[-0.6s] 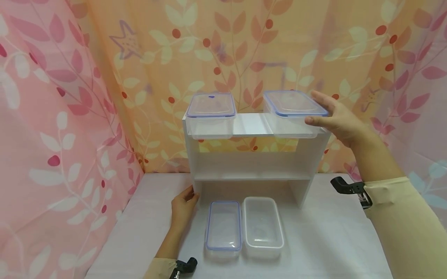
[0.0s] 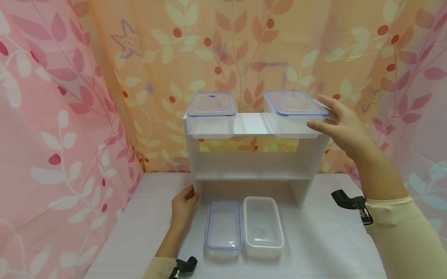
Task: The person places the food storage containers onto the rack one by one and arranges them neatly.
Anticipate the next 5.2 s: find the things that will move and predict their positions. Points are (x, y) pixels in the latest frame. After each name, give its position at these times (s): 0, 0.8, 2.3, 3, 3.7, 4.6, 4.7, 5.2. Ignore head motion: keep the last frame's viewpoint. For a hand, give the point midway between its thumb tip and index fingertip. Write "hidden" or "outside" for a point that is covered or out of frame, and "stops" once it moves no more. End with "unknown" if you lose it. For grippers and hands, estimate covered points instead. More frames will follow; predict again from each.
right hand: (314, 109) (324, 123) (310, 183) (297, 203) (294, 211) (284, 228) (283, 229) (278, 233)

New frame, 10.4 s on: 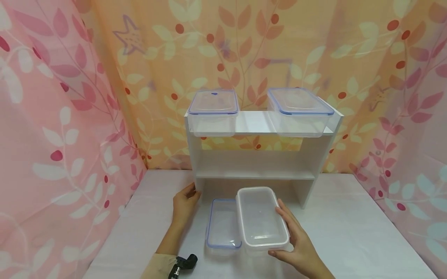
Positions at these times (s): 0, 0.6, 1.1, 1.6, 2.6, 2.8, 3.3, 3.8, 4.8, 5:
clear food container with white-rimmed lid: (262, 220) (260, 213) (257, 199) (249, 187) (241, 167) (239, 163) (231, 159) (225, 155) (220, 156) (219, 156)
right hand: (273, 232) (272, 225) (268, 211) (260, 197) (250, 171) (247, 167) (239, 159) (232, 154) (228, 156) (227, 156)

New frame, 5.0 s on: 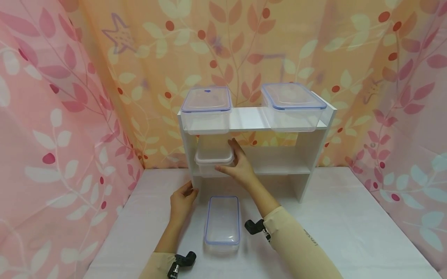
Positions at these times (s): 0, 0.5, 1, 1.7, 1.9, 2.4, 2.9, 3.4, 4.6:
right hand: (223, 154) (221, 154) (222, 155) (231, 159) (233, 161) (238, 169) (240, 181) (242, 194) (243, 214)

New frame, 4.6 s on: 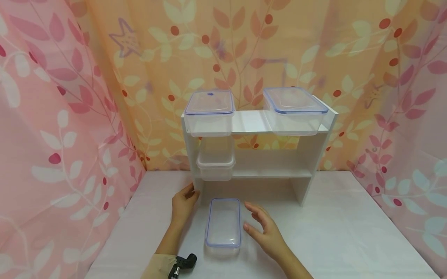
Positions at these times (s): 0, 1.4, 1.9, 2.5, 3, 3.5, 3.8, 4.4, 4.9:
right hand: (244, 217) (234, 235) (232, 236) (229, 236) (229, 236) (230, 234) stops

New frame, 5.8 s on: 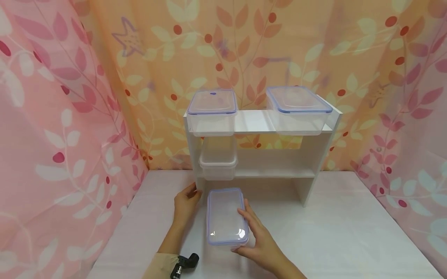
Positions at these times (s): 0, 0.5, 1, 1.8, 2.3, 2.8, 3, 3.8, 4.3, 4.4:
small clear food container with blue-rimmed lid: (228, 219) (233, 215) (239, 206) (255, 194) (265, 185) (276, 175) (280, 171) (285, 158) (284, 154) (284, 154)
right hand: (234, 231) (242, 227) (250, 219) (268, 207) (278, 199) (288, 186) (292, 182) (296, 166) (294, 159) (293, 159)

